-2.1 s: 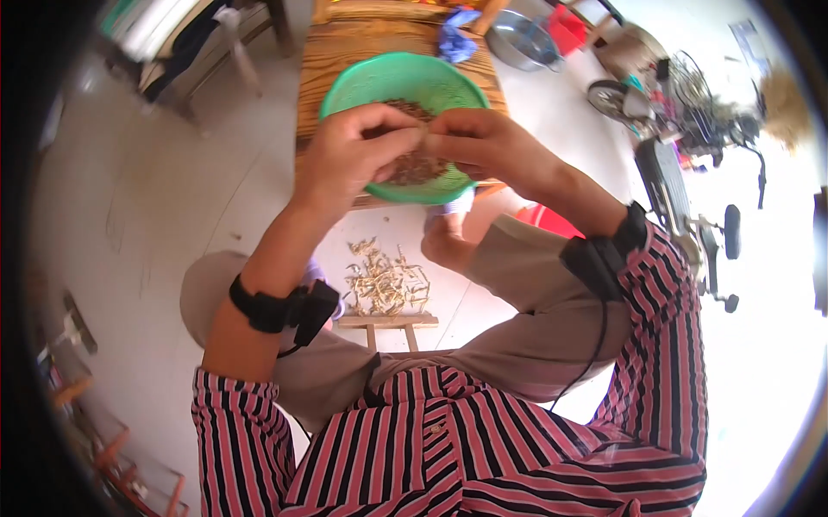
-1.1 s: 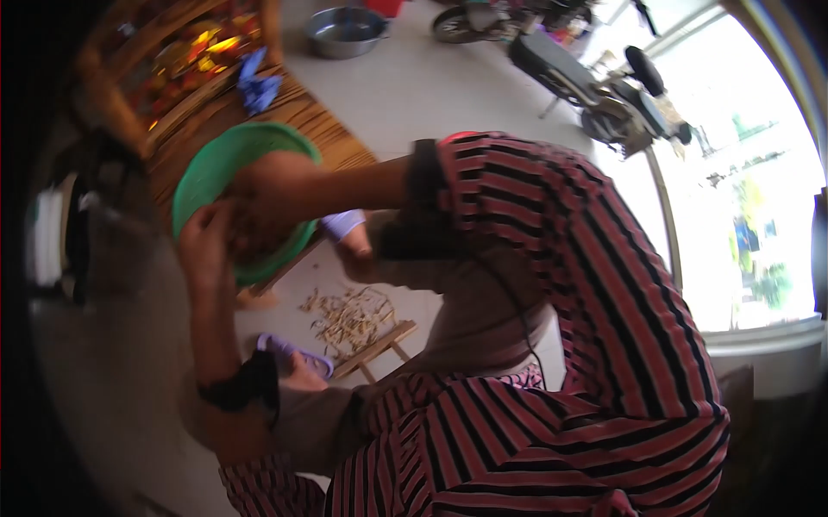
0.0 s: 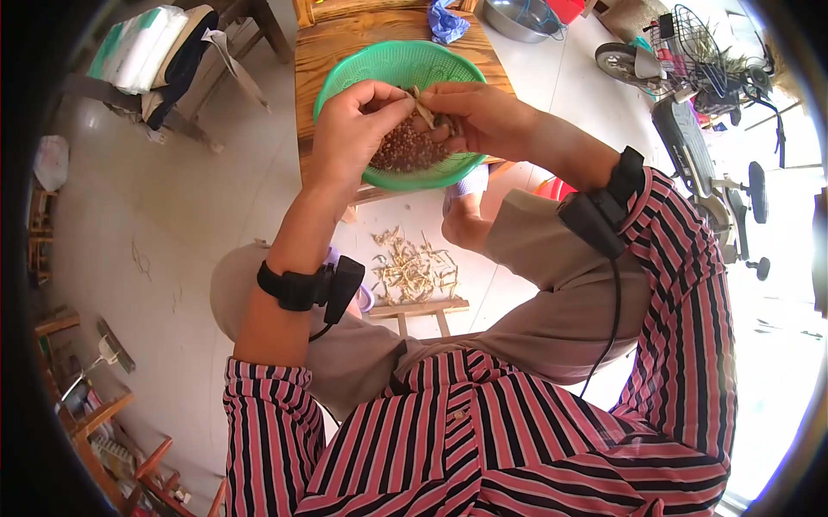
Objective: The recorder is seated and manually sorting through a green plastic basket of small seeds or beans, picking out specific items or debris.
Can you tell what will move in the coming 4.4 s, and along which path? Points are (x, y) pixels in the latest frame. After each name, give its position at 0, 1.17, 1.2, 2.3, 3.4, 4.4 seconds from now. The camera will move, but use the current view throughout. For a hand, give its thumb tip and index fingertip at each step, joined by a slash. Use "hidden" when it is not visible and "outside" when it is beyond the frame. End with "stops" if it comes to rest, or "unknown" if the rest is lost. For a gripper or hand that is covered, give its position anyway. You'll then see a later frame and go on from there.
green plastic basket of beans: (402, 114) (402, 114) (402, 114) (402, 114) (409, 115) (435, 86)
left hand: (408, 98)/(407, 101) (322, 89)/(325, 88) (321, 91)/(324, 90) (305, 99)/(311, 98) (361, 132)/(354, 136) (344, 95)/(347, 75)
right hand: (425, 97)/(423, 109) (435, 158)/(426, 152) (436, 159)/(426, 152) (413, 141)/(411, 135) (513, 101)/(519, 113) (504, 122)/(487, 119)

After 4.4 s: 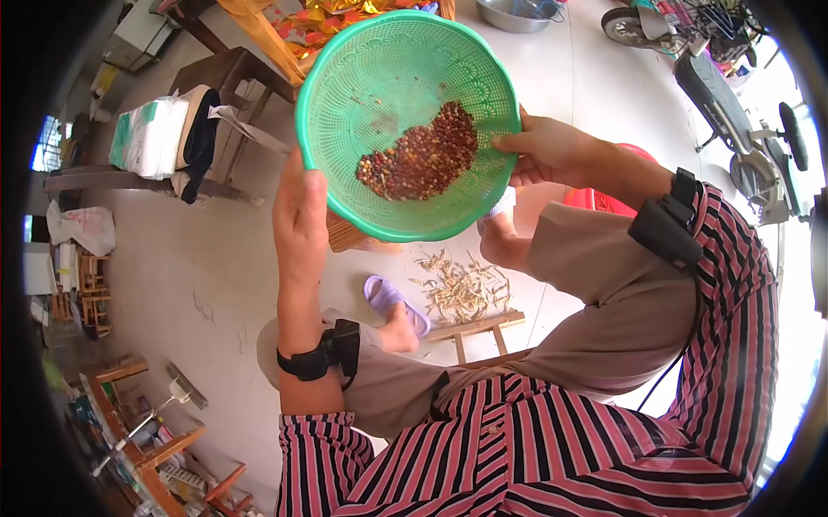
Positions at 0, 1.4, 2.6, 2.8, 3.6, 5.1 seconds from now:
green plastic basket of beans: (408, 127) (406, 183) (403, 187) (400, 188) (399, 194) (398, 198)
left hand: (313, 171)/(321, 143) (360, 172)/(366, 172) (378, 178)/(379, 170) (372, 176)/(375, 173) (411, 262)/(419, 257) (426, 213)/(430, 204)
right hand: (493, 140)/(480, 139) (478, 175)/(479, 177) (475, 179)/(476, 183) stops

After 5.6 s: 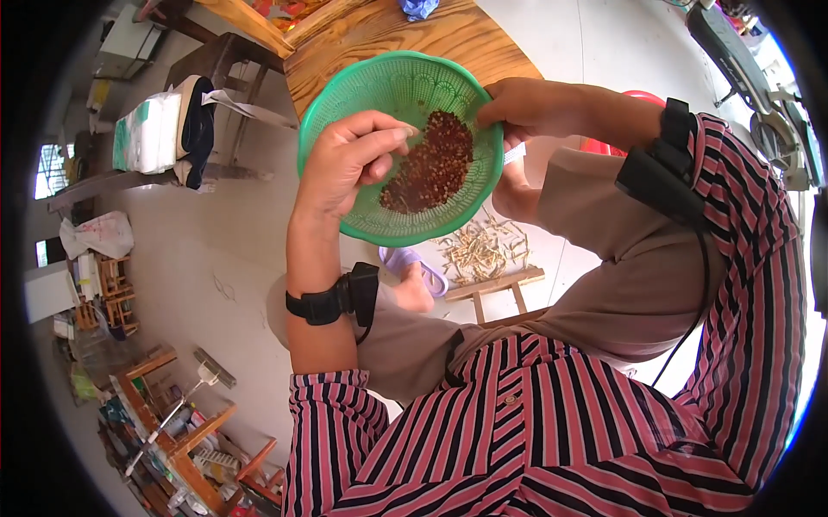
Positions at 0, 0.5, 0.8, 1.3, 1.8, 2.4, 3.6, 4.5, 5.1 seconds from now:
green plastic basket of beans: (402, 147) (406, 143) (402, 143) (408, 142) (405, 147) (401, 149) (403, 108) (394, 99) (394, 99)
left hand: (399, 134)/(408, 132) (332, 120)/(340, 111) (371, 157)/(376, 157) (389, 200)/(405, 191) (374, 151)/(377, 149) (398, 202)/(406, 198) (315, 132)/(316, 124) outside outside/(525, 5)
right hand: (477, 123)/(476, 129) (476, 123)/(469, 125) (480, 120)/(472, 123) (477, 121)/(471, 123) (478, 123)/(471, 124) (476, 123)/(471, 125) (474, 101)/(472, 109) outside (718, 113)/(687, 99)

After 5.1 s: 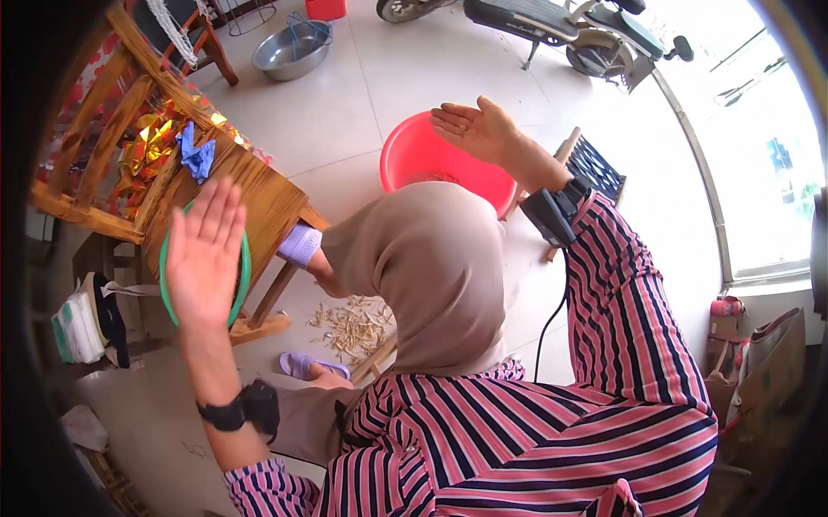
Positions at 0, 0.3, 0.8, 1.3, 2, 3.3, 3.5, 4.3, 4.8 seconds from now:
green plastic basket of beans: (207, 264) (207, 264) (207, 264) (230, 256) (295, 310) (304, 276) (317, 280) (300, 267) (296, 270)
left hand: (174, 209)/(210, 181) (189, 310)/(199, 302) (199, 340)/(222, 333) (227, 313)/(223, 296) (272, 367)/(253, 342) (259, 355)/(257, 315) (258, 325)/(275, 299) (246, 335)/(256, 303) (247, 337)/(254, 303)
right hand: (480, 95)/(442, 105) (471, 108)/(437, 118) (440, 145)/(427, 147) (359, 109)/(347, 113) (337, 269)/(332, 257) (401, 235)/(373, 239) (388, 244)/(369, 254) (388, 231)/(366, 241) (382, 228)/(364, 234)

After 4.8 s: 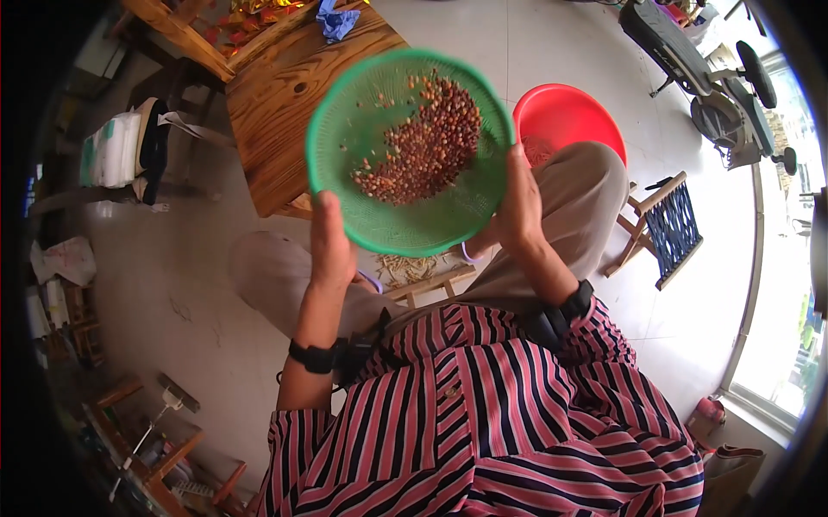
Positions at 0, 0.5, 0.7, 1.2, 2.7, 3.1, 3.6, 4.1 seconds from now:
green plastic basket of beans: (410, 153) (413, 149) (429, 162) (433, 156) (450, 148) (480, 172) (500, 125) (511, 115)
left hand: (322, 196)/(340, 171) (321, 187)/(345, 166) (338, 181)/(359, 165) (321, 180)/(343, 158) (345, 153)/(373, 142) (395, 151)/(410, 148) (407, 120)/(425, 115) (419, 108)/(434, 105)
right hand: (522, 151)/(494, 151) (528, 144)/(502, 146) (529, 153)/(505, 154) (554, 150)/(528, 150) (642, 131)/(651, 120) (576, 164)/(545, 151) (605, 130)/(582, 114) (608, 141)/(589, 123)

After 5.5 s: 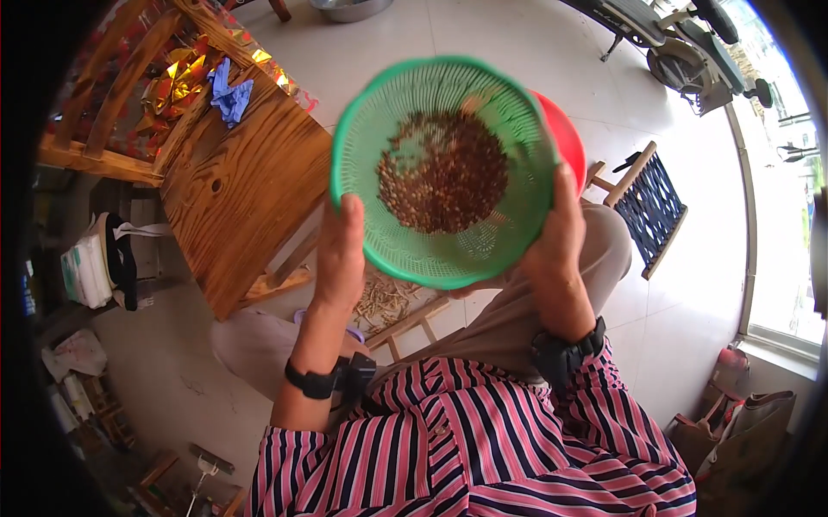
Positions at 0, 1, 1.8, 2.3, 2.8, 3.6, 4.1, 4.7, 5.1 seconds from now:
green plastic basket of beans: (444, 172) (418, 213) (397, 200) (380, 204) (378, 214) (395, 224) (392, 229) (390, 252) (381, 260)
left hand: (341, 204)/(352, 174) (331, 230)/(343, 210) (302, 282)/(309, 237) (287, 296)/(307, 243) (284, 300)/(305, 242) (307, 249)/(324, 223) (330, 267)/(328, 233) (336, 281)/(326, 236) (338, 287)/(326, 237)
right hand: (568, 170)/(541, 148) (522, 184)/(502, 172) (546, 186)/(517, 160) (535, 188)/(504, 160) (531, 191)/(503, 159) (494, 192)/(475, 177) (488, 197)/(464, 185) (439, 204)/(441, 192) (432, 202)/(432, 191)

